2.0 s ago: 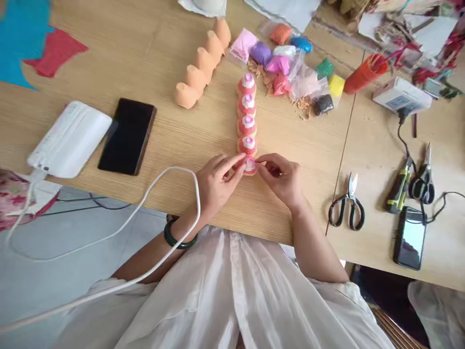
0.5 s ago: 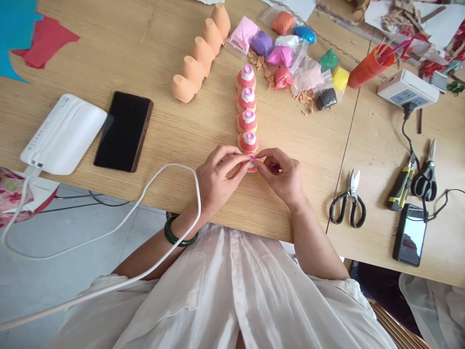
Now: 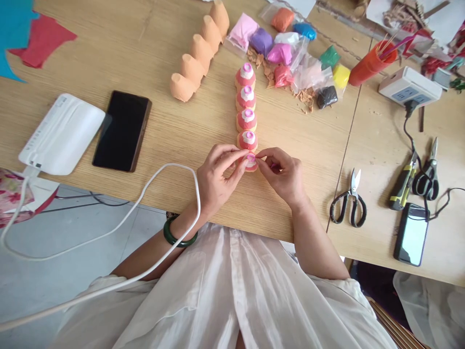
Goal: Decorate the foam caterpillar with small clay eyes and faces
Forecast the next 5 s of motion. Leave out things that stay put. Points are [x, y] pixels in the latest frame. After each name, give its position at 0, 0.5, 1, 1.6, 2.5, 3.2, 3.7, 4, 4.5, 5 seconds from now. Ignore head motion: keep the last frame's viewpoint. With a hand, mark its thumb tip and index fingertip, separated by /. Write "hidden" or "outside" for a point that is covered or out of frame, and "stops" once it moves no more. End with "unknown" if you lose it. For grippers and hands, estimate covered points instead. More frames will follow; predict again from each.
left hand: [247, 161]/[250, 152] [249, 161]/[251, 151] [248, 163]/[250, 151] [252, 165]/[254, 155] [249, 165]/[251, 151] [244, 169]/[250, 153] [242, 167]/[253, 156] [252, 169]/[247, 149] [252, 162]/[248, 145] [253, 164]/[247, 149]
right hand: [255, 159]/[255, 161] [249, 160]/[254, 161] [253, 157]/[258, 158] [262, 160]/[251, 162] [263, 163]/[248, 158] [268, 164]/[252, 161] [264, 169]/[252, 162] [262, 169]/[250, 161] [261, 169]/[248, 163] [265, 164]/[254, 162]

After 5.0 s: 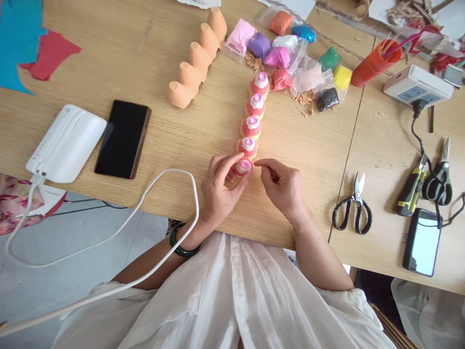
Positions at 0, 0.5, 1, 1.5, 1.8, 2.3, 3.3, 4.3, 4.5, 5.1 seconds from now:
red five-segment caterpillar with white and pink clay tops: [252, 126] [253, 125] [253, 127] [253, 127] [253, 127] [253, 127] [253, 130] [252, 151] [249, 149] [259, 164]
left hand: [251, 170]/[244, 155] [252, 169]/[243, 152] [227, 160]/[224, 145] [224, 161]/[225, 147] [223, 163]/[223, 148] [224, 165]/[227, 150] [243, 118]/[240, 104] [253, 118]/[252, 114] [251, 110]/[252, 116] [249, 111]/[258, 108]
right hand: [263, 170]/[252, 167] [265, 161]/[256, 161] [273, 152]/[263, 149] [273, 150]/[266, 148] [275, 150]/[272, 143] [283, 142]/[284, 141] [266, 142]/[260, 134] [266, 145]/[258, 143] [275, 138]/[268, 141] [282, 127]/[281, 151]

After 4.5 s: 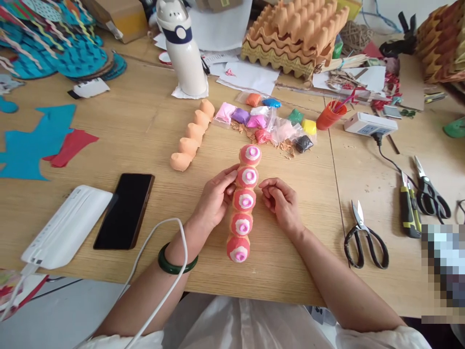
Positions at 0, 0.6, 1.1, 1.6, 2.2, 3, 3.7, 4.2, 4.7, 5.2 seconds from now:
red five-segment caterpillar with white and pink clay tops: [244, 201] [256, 213] [250, 228] [251, 229] [252, 228] [251, 227] [257, 219] [258, 217] [256, 219] [260, 217]
left hand: [240, 169]/[242, 170] [239, 170]/[246, 163] [249, 187]/[251, 169] [247, 185]/[252, 171] [247, 187]/[248, 165] [251, 187]/[252, 171] [244, 185]/[246, 164] [260, 195]/[263, 186] [260, 194]/[264, 188] [262, 195]/[263, 172]
right hand: [265, 185]/[260, 187] [269, 179]/[273, 196] [257, 193]/[263, 207] [257, 192]/[264, 207] [258, 191]/[264, 205] [257, 191]/[262, 205] [265, 182]/[269, 197] [269, 183]/[269, 194] [266, 183]/[267, 195] [269, 182]/[271, 195]

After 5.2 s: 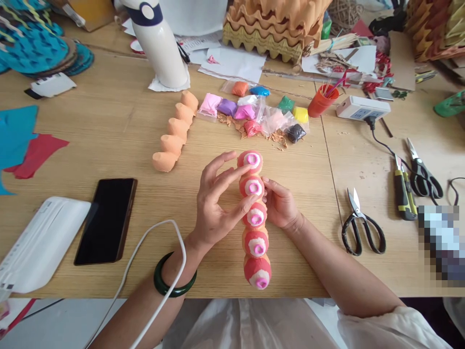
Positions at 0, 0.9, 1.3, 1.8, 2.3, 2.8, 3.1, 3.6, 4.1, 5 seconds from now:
red five-segment caterpillar with white and pink clay tops: [254, 214] [255, 218] [256, 216] [255, 216] [254, 217] [256, 211] [264, 197] [269, 201] [268, 201] [265, 204]
left hand: [254, 192]/[252, 166] [249, 185]/[240, 156] [258, 200]/[255, 168] [257, 199]/[262, 181] [258, 200]/[258, 189] [260, 200]/[247, 158] [252, 185]/[246, 172] [268, 197]/[261, 180] stops
right hand: [261, 177]/[265, 190] [257, 178]/[265, 192] [259, 176]/[265, 190] [258, 177]/[264, 191] [256, 177]/[263, 191] [261, 174]/[268, 187] [277, 166]/[280, 174] [278, 161]/[279, 177] [277, 162]/[277, 177] [273, 164]/[274, 178]

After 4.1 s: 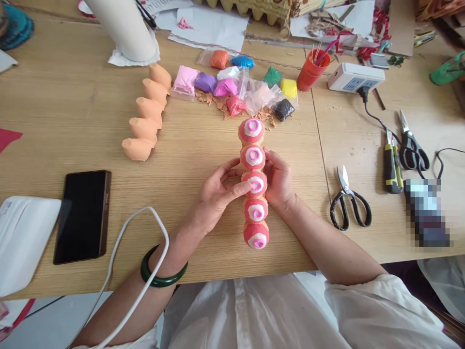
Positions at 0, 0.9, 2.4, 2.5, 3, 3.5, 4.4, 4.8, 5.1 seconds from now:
red five-segment caterpillar with white and pink clay tops: [254, 183] [251, 187] [243, 181] [242, 181] [246, 178] [245, 181] [242, 181] [228, 177] [222, 173]
left hand: [254, 182]/[246, 161] [253, 179]/[247, 162] [250, 182]/[245, 174] [252, 184]/[245, 174] [253, 189]/[255, 166] [248, 179]/[244, 164] [234, 169]/[235, 160] [224, 163]/[222, 152] [215, 159]/[215, 153]
right hand: [262, 141]/[263, 157] [258, 143]/[260, 159] [262, 145]/[263, 165] [261, 146]/[263, 165] [262, 146]/[264, 159] [260, 147]/[264, 162] [256, 142]/[261, 162] [243, 157]/[238, 163] [237, 165]/[234, 165]

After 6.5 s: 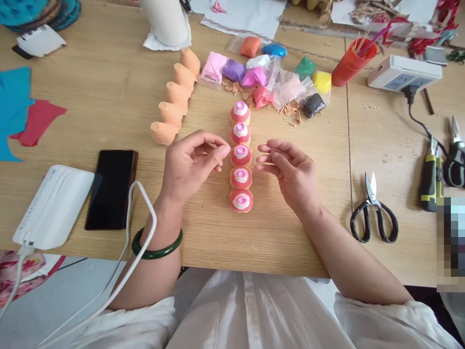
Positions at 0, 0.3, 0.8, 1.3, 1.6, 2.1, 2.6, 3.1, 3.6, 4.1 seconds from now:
thin wooden toothpick: [264, 153] [254, 163] [251, 162] [251, 164] [253, 165] [254, 162] [255, 166] [257, 166] [256, 167] hidden
left hand: [234, 148]/[228, 151] [257, 168]/[263, 156] [252, 163]/[254, 163] [246, 157]/[250, 174] [253, 163]/[253, 173] [252, 164]/[260, 158] [255, 166]/[262, 164] [255, 165]/[261, 165] [256, 166]/[260, 166] [249, 162]/[249, 163]
right hand: [269, 149]/[270, 145] [265, 158]/[261, 133] [257, 171]/[253, 154] [254, 171]/[253, 168] [253, 172]/[251, 167] [258, 165]/[258, 167] [254, 166]/[255, 169] [257, 164]/[258, 173] [257, 161]/[257, 173] [265, 157]/[263, 164]

